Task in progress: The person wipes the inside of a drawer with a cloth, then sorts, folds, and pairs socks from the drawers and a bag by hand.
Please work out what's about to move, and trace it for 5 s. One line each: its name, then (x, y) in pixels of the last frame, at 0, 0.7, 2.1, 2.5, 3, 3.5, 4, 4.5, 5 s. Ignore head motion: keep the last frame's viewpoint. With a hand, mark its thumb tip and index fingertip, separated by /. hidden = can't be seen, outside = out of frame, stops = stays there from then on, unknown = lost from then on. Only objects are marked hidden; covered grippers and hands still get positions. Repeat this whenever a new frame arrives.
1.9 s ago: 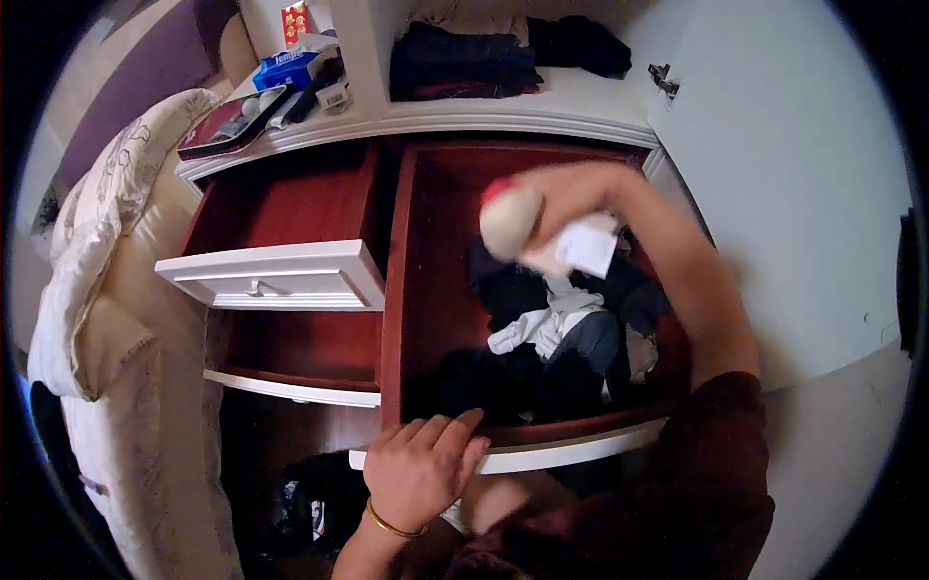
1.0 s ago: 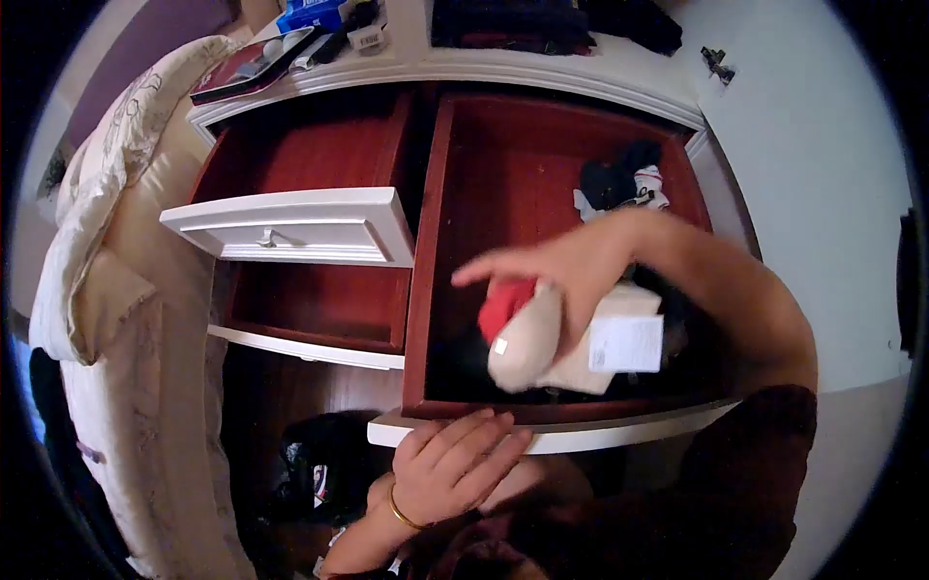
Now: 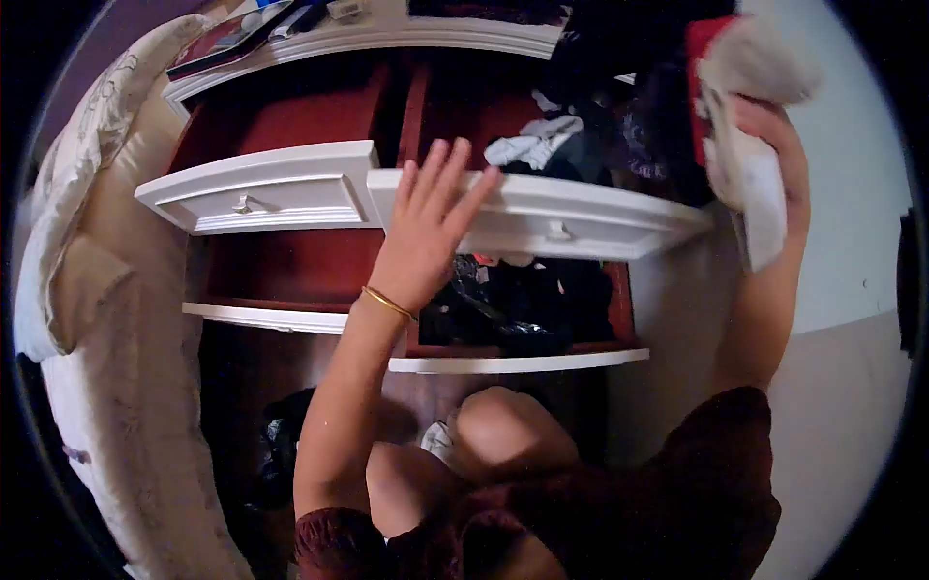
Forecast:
wide white drawer with red interior: (537, 167) (536, 137) stops
bundle of beige, red and black socks with tag: (740, 123) (584, 306) (555, 298) hidden hidden hidden hidden (573, 283) (573, 283)
black socks in clear plastic package: (486, 302) (486, 302) (486, 302) (486, 302) (490, 266) (424, 320) (495, 327) (502, 305) (502, 319)
left hand: (444, 217)/(494, 170) (513, 372)/(509, 348) (496, 377)/(502, 356) (499, 375)/(503, 353) (496, 374)/(499, 350) (420, 305)/(420, 294) (411, 310)/(393, 274) (457, 315)/(469, 316) (461, 330)/(465, 319)
right hand: (736, 105)/(710, 71) (581, 310)/(600, 263) (559, 315)/(543, 275) (472, 313)/(442, 266) (503, 276)/(499, 238) (492, 283)/(480, 251) (526, 307)/(503, 291) (517, 304)/(505, 276) (547, 340)/(538, 334)

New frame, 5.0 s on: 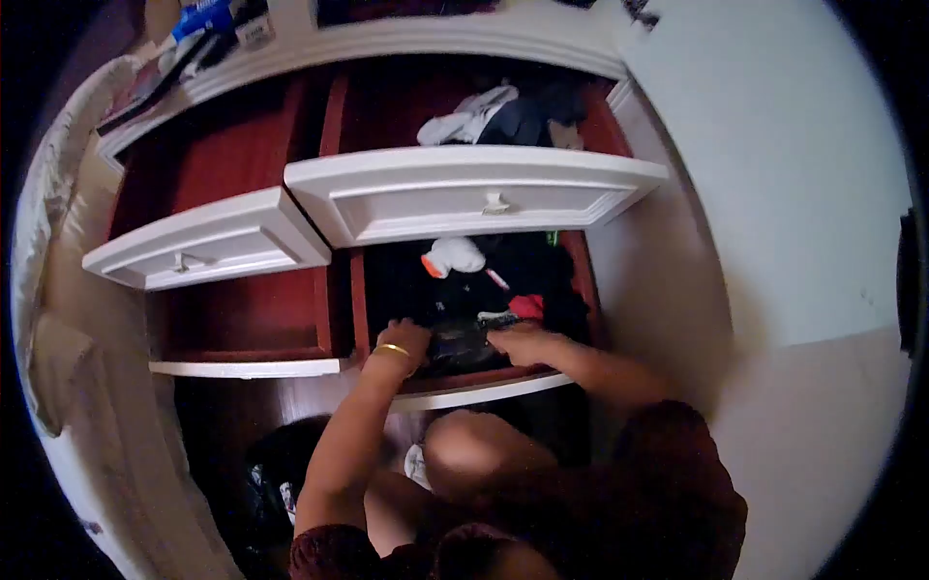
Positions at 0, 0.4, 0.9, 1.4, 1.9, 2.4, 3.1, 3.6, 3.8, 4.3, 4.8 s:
wide white drawer with red interior: (476, 151) (476, 151) (482, 167) (488, 237) (484, 244) stops
light gray sock: hidden hidden hidden (504, 170) (504, 170) (504, 170) (465, 147) (219, 265) (218, 377) (212, 514) hidden
long white sock: (456, 125) (456, 125) (456, 125) (456, 125) (520, 166) (449, 276) (449, 276) (449, 276) (449, 276) (449, 276) (439, 279)
bunch of black and dark gray socks: (523, 120) (523, 120) (523, 120) (523, 120) (569, 232) (516, 266) stops
left hand: (420, 358)/(423, 344) (434, 213)/(445, 180) (473, 251)/(459, 198) (482, 425)/(478, 381) (467, 453)/(484, 419) (465, 450)/(481, 417) (496, 471)/(489, 428) (317, 409)/(254, 294) (228, 405)/(213, 368) (205, 519)/(199, 505) (242, 500)/(228, 479)
right hand: (512, 356)/(502, 350) (522, 358)/(531, 358) (514, 383)/(514, 374) (562, 262)/(527, 171) (568, 165)/(533, 119) (578, 173)/(577, 158) (485, 135)/(469, 145) (260, 337)/(233, 299) (256, 391)/(226, 368) (330, 237)/(325, 230) (475, 273)/(456, 240)

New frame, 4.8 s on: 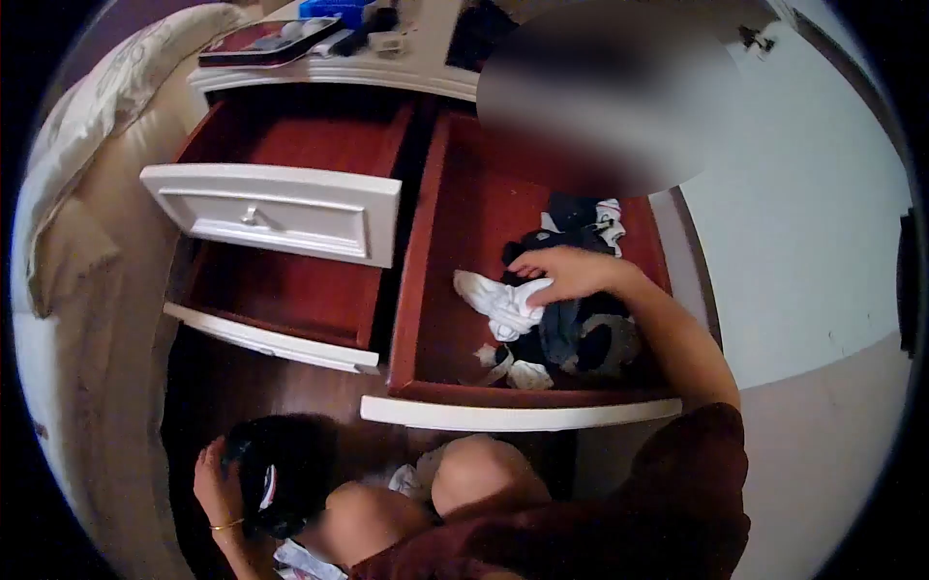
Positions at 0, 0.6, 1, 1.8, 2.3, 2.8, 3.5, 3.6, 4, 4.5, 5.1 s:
long white sock: (496, 300) (556, 271) (598, 287) (613, 257) stops
pale lilac-white sock: hidden (482, 227) (460, 243) stops
short white sock: (528, 376) (528, 376) (528, 376) (528, 376) (528, 376) (528, 376) (496, 264) (490, 271) (502, 288) (461, 285) (427, 296)
bunch of black and dark gray socks: (569, 319) (569, 319) (569, 319) (579, 262) (478, 347) stops
thin clear plastic strip: hidden hidden hidden (488, 316) (487, 294) (456, 349) (451, 313) (425, 304) hidden hidden hidden
left hand: (228, 466)/(221, 441) (441, 311)/(433, 228) (452, 267)/(449, 175) (494, 431)/(474, 402) (494, 426)/(475, 398) (491, 424)/(474, 397) (447, 353)/(436, 295) (457, 322)/(439, 256) (476, 320)/(467, 272) (478, 331)/(448, 229) (232, 494)/(225, 492)
right hand: (530, 299)/(517, 272) (558, 242)/(538, 244) (569, 222)/(561, 206) (547, 314)/(551, 312) (510, 322)/(497, 313) (501, 345)/(491, 342) (503, 276)/(472, 281) (501, 282)/(463, 281) (504, 285)/(468, 296) (479, 294)/(461, 276) (446, 307)/(432, 274)

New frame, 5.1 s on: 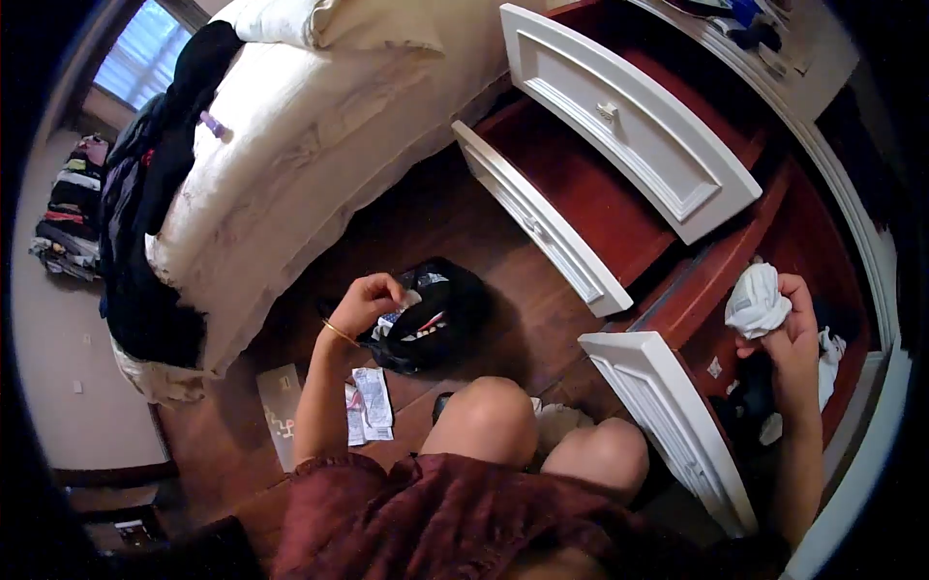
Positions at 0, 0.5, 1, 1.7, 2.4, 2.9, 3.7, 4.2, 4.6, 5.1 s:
short white sock: (756, 300) (362, 273) (364, 282) (366, 290) (400, 289) (464, 313) (398, 285) (382, 292) (393, 317) (385, 308)
black plastic bag: (428, 316) (419, 322) (414, 319) (407, 311) stops
left hand: (396, 308)/(394, 301) (374, 313)/(368, 299) (382, 338)/(376, 310) (365, 306)/(360, 296) (347, 271)/(378, 247) (431, 369)/(456, 364) (331, 286)/(361, 254) (334, 297)/(371, 265) (359, 311)/(395, 288) (350, 336)/(372, 287)
right hand: (757, 320)/(764, 286) (390, 280)/(400, 262) (456, 337)/(454, 323) (368, 316)/(379, 274) (463, 249)/(437, 243) (502, 215)/(497, 216) (474, 260)/(440, 252) (472, 250)/(470, 242) (433, 279)/(419, 291) (426, 261)/(428, 261)

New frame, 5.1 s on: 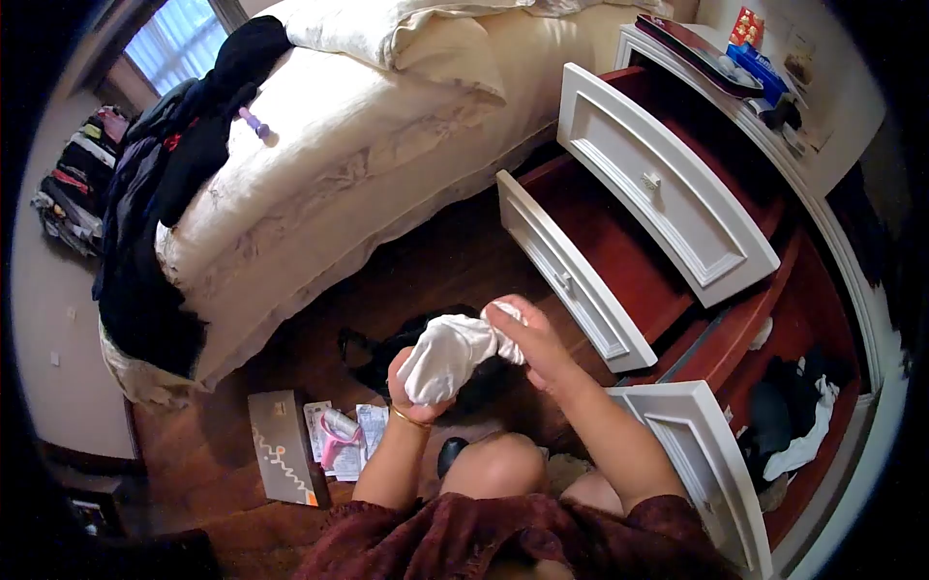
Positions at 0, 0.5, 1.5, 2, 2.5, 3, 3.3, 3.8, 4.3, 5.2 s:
long white sock: (807, 438) (807, 438) (807, 438) (807, 438) (807, 438) (807, 438) (807, 438) (807, 438) (807, 438) (838, 418)
pale lilac-white sock: (761, 332) (761, 332) (761, 332) (761, 332) (761, 332) (761, 332) (761, 332) (755, 333) (848, 366) (859, 359)
short white sock: (453, 352) (493, 371) (485, 328) (532, 308) (552, 322) (742, 447) (756, 444) (754, 434) (744, 431) (764, 430)
bunch of black and dark gray socks: (780, 409) (780, 409) (780, 409) (780, 409) (780, 409) (780, 409) (782, 405) (756, 351) (811, 393) (862, 364)
left hand: (406, 377)/(432, 329) (484, 408)/(500, 351) (456, 330)/(431, 338) (525, 371)/(505, 353) (533, 344)/(530, 318) (724, 450)/(767, 421) (739, 437)/(763, 438) (739, 430)/(764, 420) (730, 428)/(753, 417) (742, 425)/(773, 418)
right hand: (490, 309)/(486, 308) (491, 332)/(490, 319) (522, 297)/(508, 313) (547, 278)/(549, 267) (558, 353)/(576, 305) (781, 480)/(800, 425) (753, 454)/(758, 412) (760, 339)/(762, 312) (848, 377)/(855, 353) (872, 388)/(884, 372)

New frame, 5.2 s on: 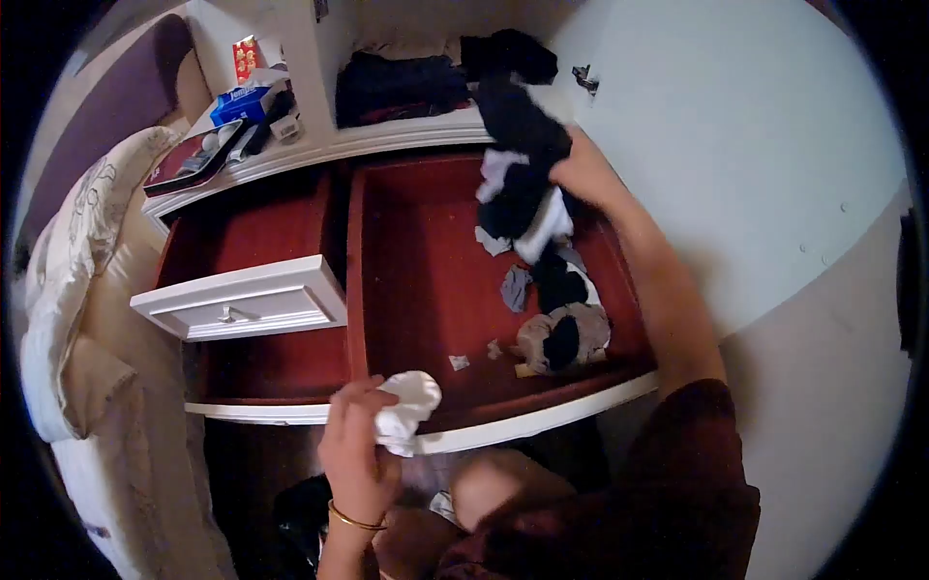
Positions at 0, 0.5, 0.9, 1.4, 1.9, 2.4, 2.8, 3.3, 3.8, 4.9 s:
long white sock: (544, 228) (448, 338) (401, 312) (409, 359) (474, 350) (472, 381) (448, 396) (435, 365) (504, 317) (545, 268)
pale lilac-white sock: (498, 174) (412, 188) (393, 172) (325, 301) (261, 316) (317, 279) (299, 321) (276, 377) (235, 412) hidden
short white sock: (406, 407) (311, 349) (327, 342) (277, 360) (277, 379) (376, 351) (354, 393) (375, 295) (416, 237) (440, 226)
bunch of black and dark gray socks: (523, 159) (475, 169) (457, 181) (442, 269) (493, 266) (469, 292) (457, 302) (463, 300) (488, 275) (513, 277)
left hand: (382, 430)/(390, 402) (323, 381)/(312, 335) (333, 362)/(335, 330) (272, 341)/(267, 330) (257, 355)/(263, 305) (380, 355)/(381, 329) (381, 392)/(364, 375) (267, 353)/(282, 311) (215, 402)/(211, 362) (292, 573)/(286, 562)
right hand: (545, 163)/(545, 135) (462, 138)/(434, 151) (437, 150)/(409, 157) (415, 259)/(399, 265) (449, 314)/(416, 285) (448, 357)/(415, 329) (433, 348)/(408, 315) (439, 331)/(426, 285) (465, 243)/(460, 230) (492, 219)/(468, 230)

